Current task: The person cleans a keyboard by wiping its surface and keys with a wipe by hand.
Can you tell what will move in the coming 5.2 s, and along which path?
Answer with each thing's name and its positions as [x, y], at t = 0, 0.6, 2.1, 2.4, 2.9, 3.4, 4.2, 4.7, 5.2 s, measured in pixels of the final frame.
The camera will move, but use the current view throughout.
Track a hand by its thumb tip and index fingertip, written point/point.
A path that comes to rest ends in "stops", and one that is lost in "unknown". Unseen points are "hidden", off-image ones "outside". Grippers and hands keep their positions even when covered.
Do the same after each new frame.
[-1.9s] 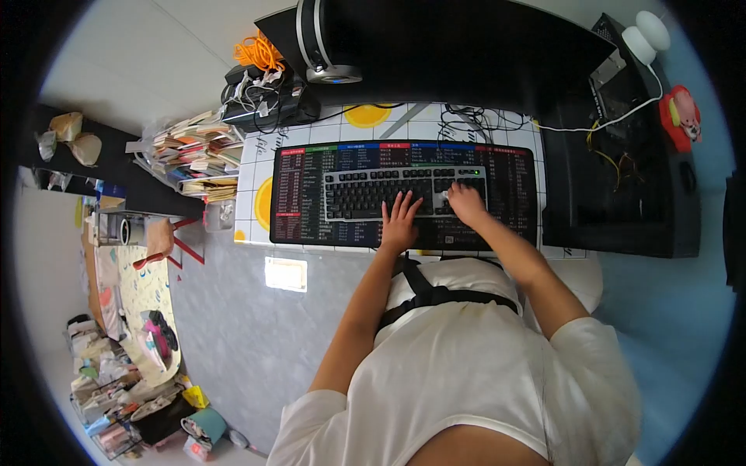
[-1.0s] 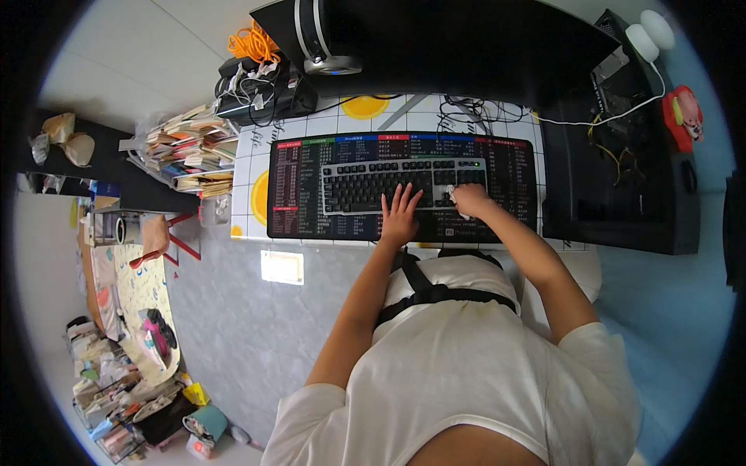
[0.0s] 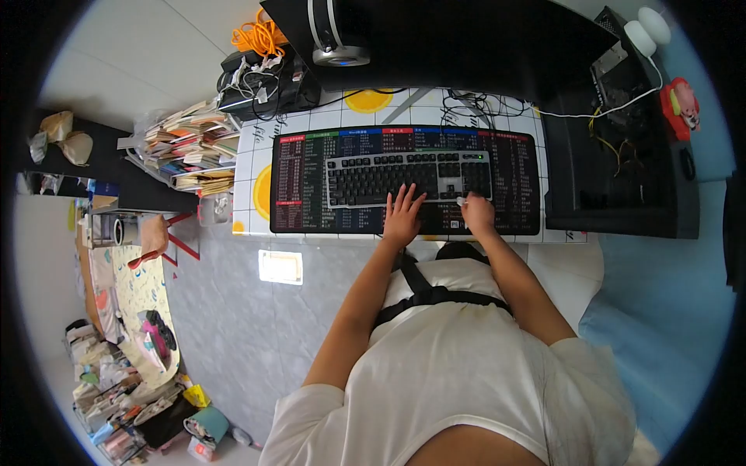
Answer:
white wipe: [462, 202] [412, 189] [347, 214] [360, 205] [381, 179] [382, 174] [350, 179] [344, 162] [341, 161]
left hand: [418, 221]/[428, 194] [365, 189]/[380, 170] [341, 208]/[345, 209] [356, 200]/[355, 196] [372, 163]/[376, 169] [363, 171]/[359, 164] [338, 192]/[336, 185] [348, 212]/[337, 177] [346, 208]/[339, 176]
right hand: [467, 206]/[472, 202] [418, 192]/[419, 182] [354, 214]/[356, 203] [357, 198]/[359, 189] [379, 173]/[380, 161] [381, 164]/[388, 161] [350, 171]/[354, 166] [346, 161]/[350, 160] [347, 166]/[346, 162]

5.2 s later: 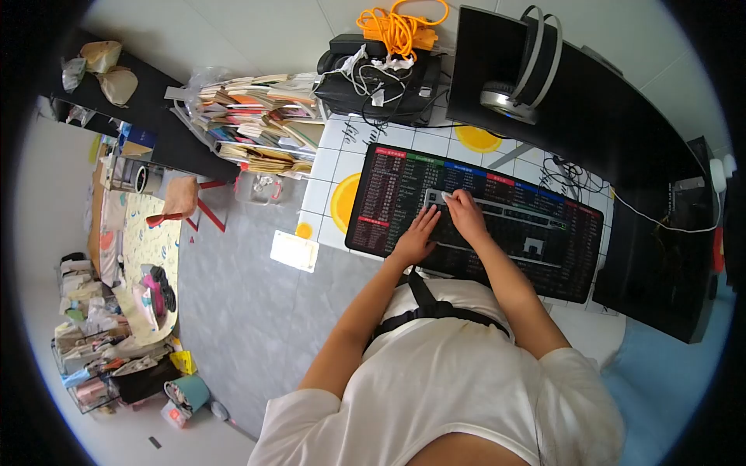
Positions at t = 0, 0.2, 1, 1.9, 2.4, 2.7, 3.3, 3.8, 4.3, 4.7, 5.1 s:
white wipe: [446, 197] [451, 195] [445, 208] [453, 194] [451, 193] [453, 195] [433, 181] [431, 191] [398, 228] [422, 213] [423, 219]
left hand: [439, 245]/[443, 213] [440, 249]/[442, 214] [441, 253]/[443, 217] [438, 241]/[444, 205] [442, 242]/[449, 205] [442, 240]/[442, 205] [422, 232]/[402, 212] [421, 245]/[410, 223] [405, 246]/[396, 227] stops
right hand: [452, 204]/[451, 199] [459, 201]/[455, 194] [450, 216]/[450, 212] [458, 198]/[457, 197] [456, 196]/[458, 196] [457, 197]/[459, 197] [436, 185]/[436, 179] [436, 200]/[439, 196] [407, 237]/[404, 232] [431, 224]/[428, 207] [434, 224]/[433, 220]

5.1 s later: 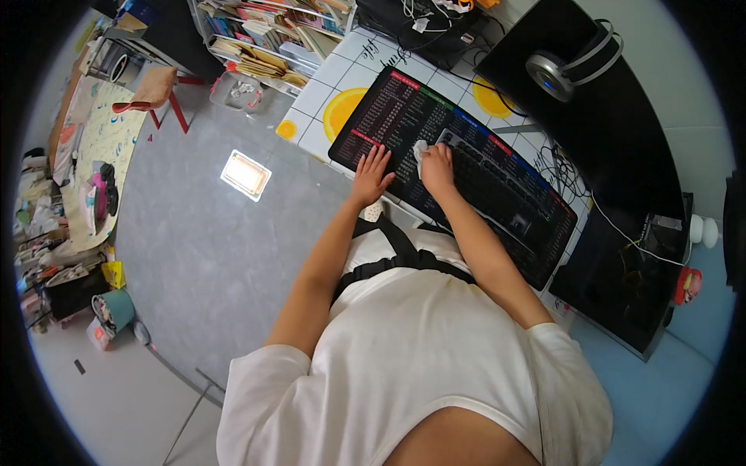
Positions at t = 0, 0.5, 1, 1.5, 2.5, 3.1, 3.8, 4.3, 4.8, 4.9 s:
white wipe: [420, 153] [422, 145] [420, 153] [424, 137] [356, 154] [424, 136] [408, 180] [408, 167] [421, 149] [422, 149]
left hand: [395, 176]/[391, 153] [395, 176]/[392, 152] [394, 177]/[392, 152] [394, 181]/[393, 164] [354, 186]/[346, 163] [375, 191]/[375, 164] [373, 193]/[376, 162] [373, 193]/[376, 164] [377, 203]/[386, 174] [377, 206]/[387, 177]
right hand: [429, 160]/[428, 156] [430, 155]/[429, 150] [426, 159]/[428, 155] [431, 144]/[433, 141] [370, 161]/[370, 160] [432, 142]/[437, 138] [413, 174]/[418, 166] [416, 166]/[417, 162] [429, 153]/[430, 149] [429, 156]/[432, 149]

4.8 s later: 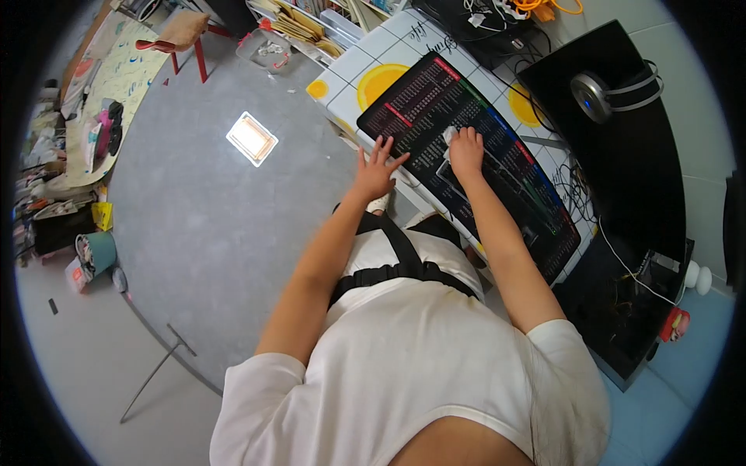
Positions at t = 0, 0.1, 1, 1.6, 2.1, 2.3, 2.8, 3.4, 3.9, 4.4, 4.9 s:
white wipe: [450, 137] [451, 137] [439, 154] [488, 157] [485, 164] [480, 164] stops
left hand: [395, 182]/[411, 154] [394, 185]/[412, 157] [405, 171]/[413, 144] [459, 200]/[479, 163] [452, 192]/[476, 162] stops
right hand: [458, 143]/[459, 139] [457, 145]/[461, 140] [445, 158]/[447, 154] [491, 164]/[495, 161] [487, 164]/[488, 162] [483, 160]/[486, 158] [485, 169]/[483, 159] [483, 171]/[482, 158] stops

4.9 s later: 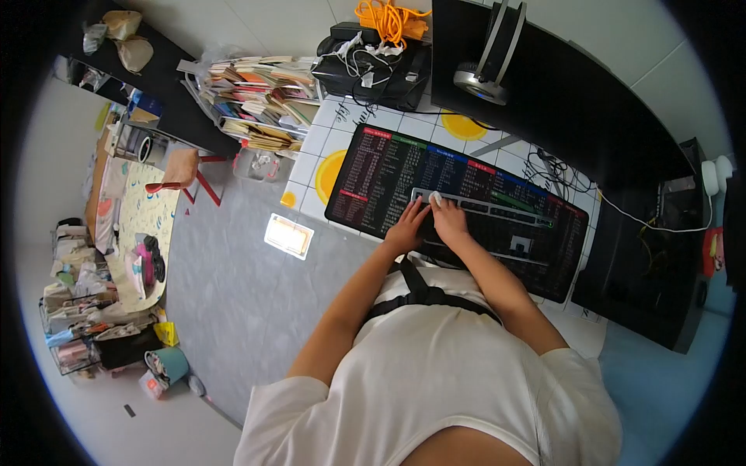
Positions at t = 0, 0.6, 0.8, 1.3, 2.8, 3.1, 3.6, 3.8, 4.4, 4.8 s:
right hand: [441, 212]/[436, 196] [442, 215]/[436, 197] [440, 215]/[435, 196] [442, 213]/[435, 196] [455, 204]/[450, 186] [452, 212]/[443, 196] stops

